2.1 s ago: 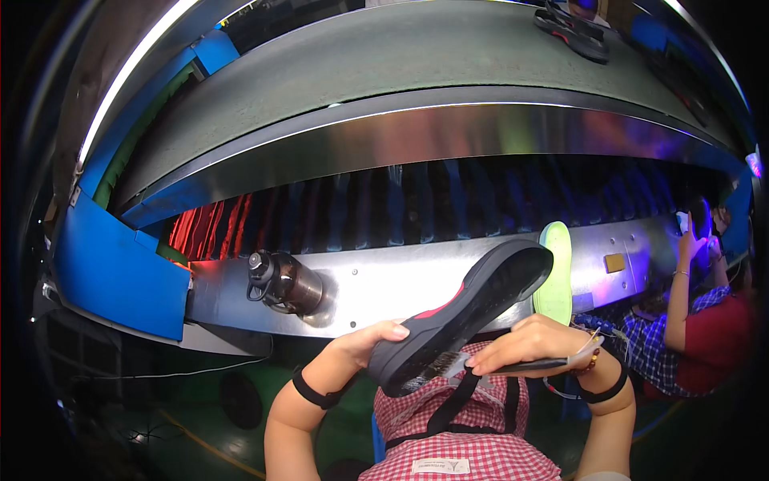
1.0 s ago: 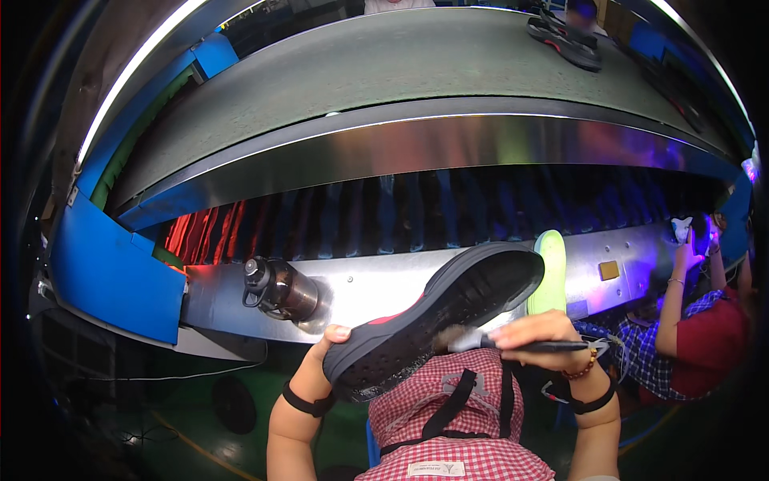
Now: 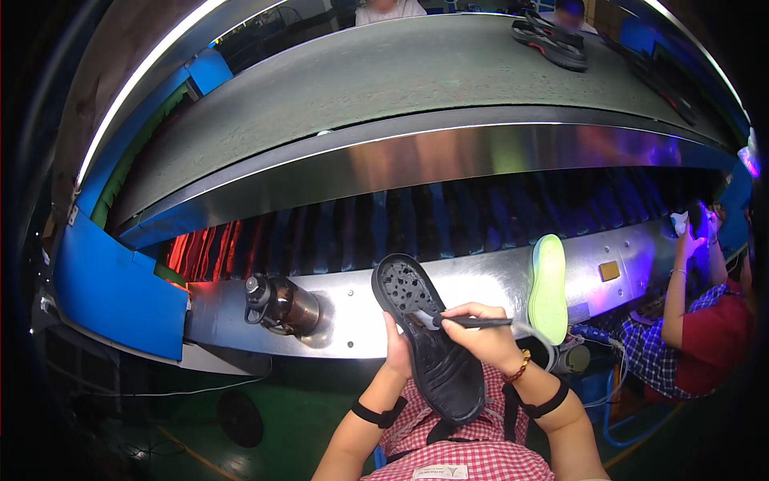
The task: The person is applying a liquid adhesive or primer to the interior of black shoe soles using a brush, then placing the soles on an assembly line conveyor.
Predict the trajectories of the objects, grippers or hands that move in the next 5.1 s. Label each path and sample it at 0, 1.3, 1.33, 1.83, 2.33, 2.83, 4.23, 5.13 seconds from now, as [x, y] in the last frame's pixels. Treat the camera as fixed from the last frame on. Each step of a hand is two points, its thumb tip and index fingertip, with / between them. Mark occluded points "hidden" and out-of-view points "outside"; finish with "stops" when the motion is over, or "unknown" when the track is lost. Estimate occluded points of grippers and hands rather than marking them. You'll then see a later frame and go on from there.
black shoe sole with red accent: [429, 338] [365, 319] [365, 318] [361, 318] [344, 328] [337, 327] [457, 290] [473, 348]
black glue brush with hose: [461, 321] [470, 371] [468, 379] [484, 367] [479, 393] [485, 373] [472, 416] [492, 404]
left hand: [380, 312]/[432, 303] [300, 324]/[358, 273] [299, 325]/[358, 273] [288, 328]/[347, 267] [270, 344]/[334, 277] [262, 341]/[333, 277] [372, 365]/[431, 331] [419, 360]/[450, 361]
right hand: [446, 326]/[445, 317] [453, 389]/[448, 373] [455, 391]/[449, 376] [472, 385]/[467, 370] [476, 403]/[466, 388] [482, 388]/[473, 377] [463, 429]/[453, 419] [490, 412]/[468, 410]

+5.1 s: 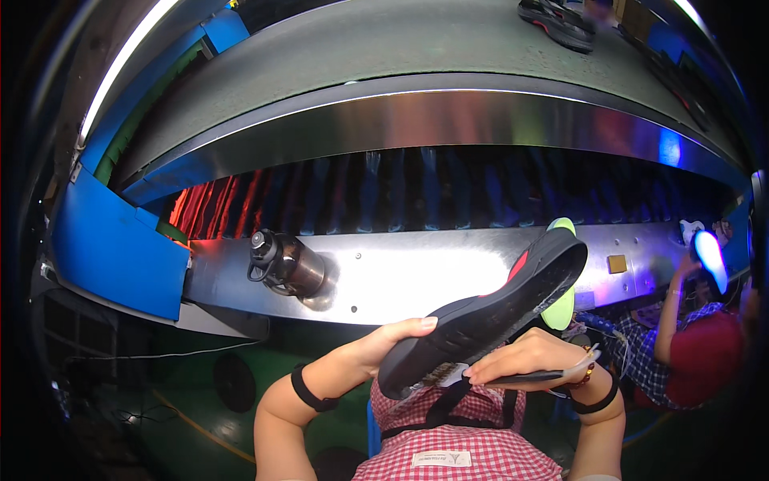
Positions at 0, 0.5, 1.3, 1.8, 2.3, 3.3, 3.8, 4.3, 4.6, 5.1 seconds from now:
black shoe sole with red accent: [487, 316] [471, 325] [463, 337] [462, 330] [455, 321] [460, 294] [462, 283] [465, 288] [458, 285] [460, 279]
black glue brush with hose: [502, 378] [522, 378] [533, 361] [554, 341] [570, 318] [489, 300] [492, 338] [525, 255] [472, 329] [457, 354]
left hand: [432, 324]/[460, 328] [422, 325]/[448, 330] [413, 337]/[437, 344] [398, 337]/[424, 344] [390, 330]/[417, 334] [418, 301]/[451, 304] [411, 293]/[446, 292] [415, 299]/[450, 298] [412, 297]/[444, 300] [421, 291]/[449, 294]
right hand: [499, 385]/[478, 382] [513, 379]/[497, 378] [530, 365]/[507, 363] [544, 354]/[529, 346] [561, 335]/[553, 318] [483, 301]/[486, 288] [481, 345]/[474, 331] [514, 253]/[516, 240] [467, 324]/[471, 310] [449, 363]/[452, 349]

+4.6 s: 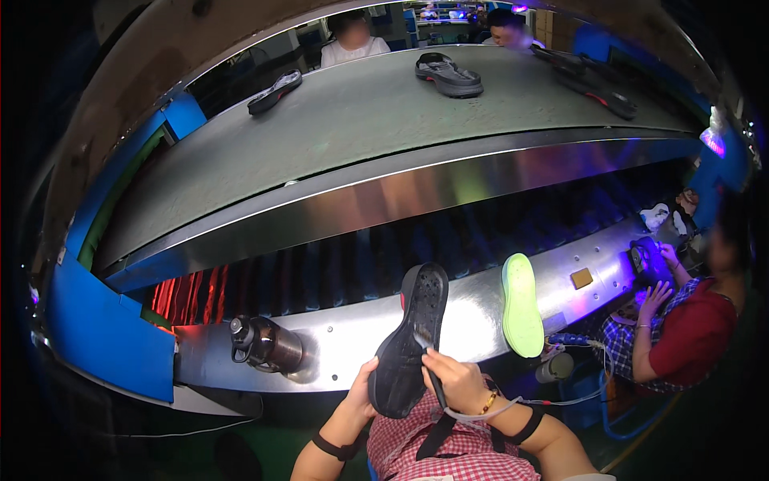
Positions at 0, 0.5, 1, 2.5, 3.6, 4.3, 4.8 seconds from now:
black shoe sole with red accent: [411, 340] [412, 335] [415, 328] [406, 330] [388, 245] [342, 106] [342, 106]
black glue brush with hose: [434, 376] [423, 401] [446, 385] [455, 368] [554, 316] [528, 327] [518, 326]
left hand: [374, 358]/[405, 356] [380, 352]/[408, 350] [373, 353]/[408, 346] [364, 354]/[401, 343] [311, 295]/[380, 272] [350, 205]/[333, 180] [356, 203]/[339, 181]
right hand: [428, 372]/[429, 360] [419, 410]/[417, 397] [434, 391]/[427, 383] [442, 369]/[435, 360] [556, 314]/[553, 307] [530, 327]/[528, 322] [521, 323]/[519, 319]

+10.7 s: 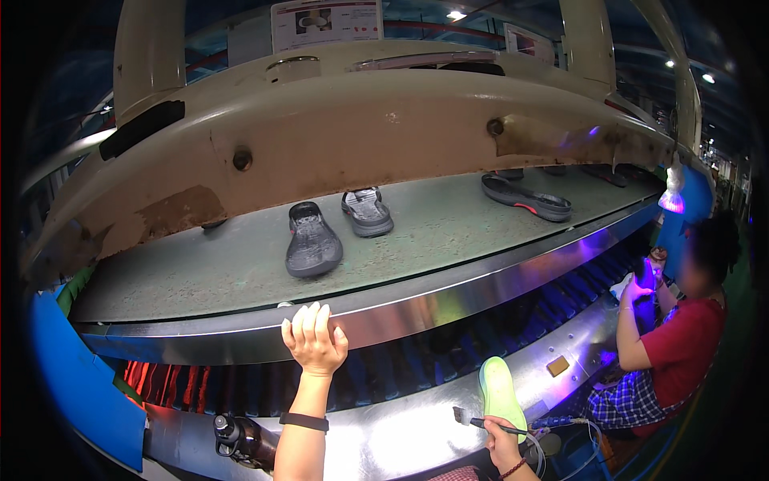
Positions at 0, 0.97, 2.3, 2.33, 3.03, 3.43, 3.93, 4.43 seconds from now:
black glue brush with hose: [489, 423] [494, 423] [501, 422] [501, 422] [508, 421] [524, 415] [530, 410] [523, 411]
black shoe sole with red accent: [367, 210] [367, 210] [367, 210] [367, 210] [367, 210] [367, 210] [377, 220] [381, 225]
right hand: [487, 423]/[485, 420] [490, 422]/[490, 419] [497, 422]/[495, 419] [497, 422]/[495, 419] [510, 419]/[508, 416] [527, 414]/[521, 411] [533, 403]/[523, 404] [524, 403]/[514, 405]

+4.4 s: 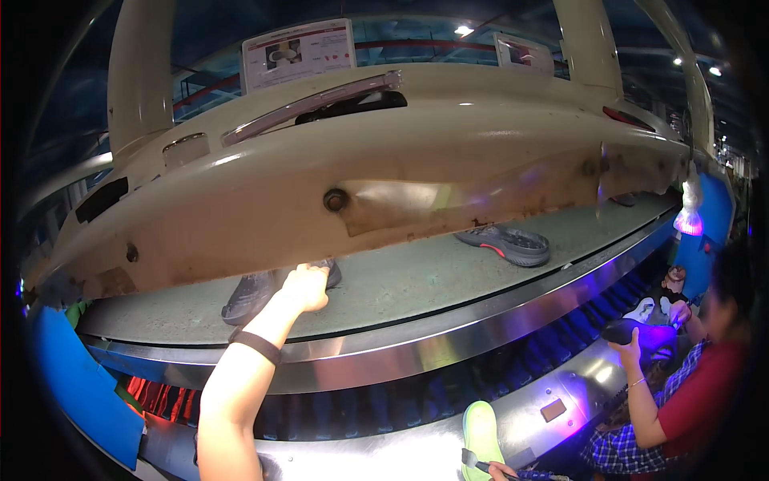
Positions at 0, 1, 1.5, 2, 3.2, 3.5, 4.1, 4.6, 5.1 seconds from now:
black shoe sole with red accent: [324, 272] [333, 291] [332, 290] [332, 291] [332, 288] [332, 289] [332, 289] [322, 290] [318, 291]
left hand: [316, 293]/[323, 271] [330, 332]/[322, 307] [327, 332]/[321, 306] [328, 331]/[323, 305] [333, 328]/[329, 302] [335, 328]/[332, 302] [340, 327]/[338, 301] [347, 332]/[342, 304] [352, 330]/[344, 305]
right hand: [489, 460]/[479, 460] [483, 470]/[481, 466] [478, 470]/[476, 465] [475, 469]/[473, 464] [481, 467]/[479, 462] stops

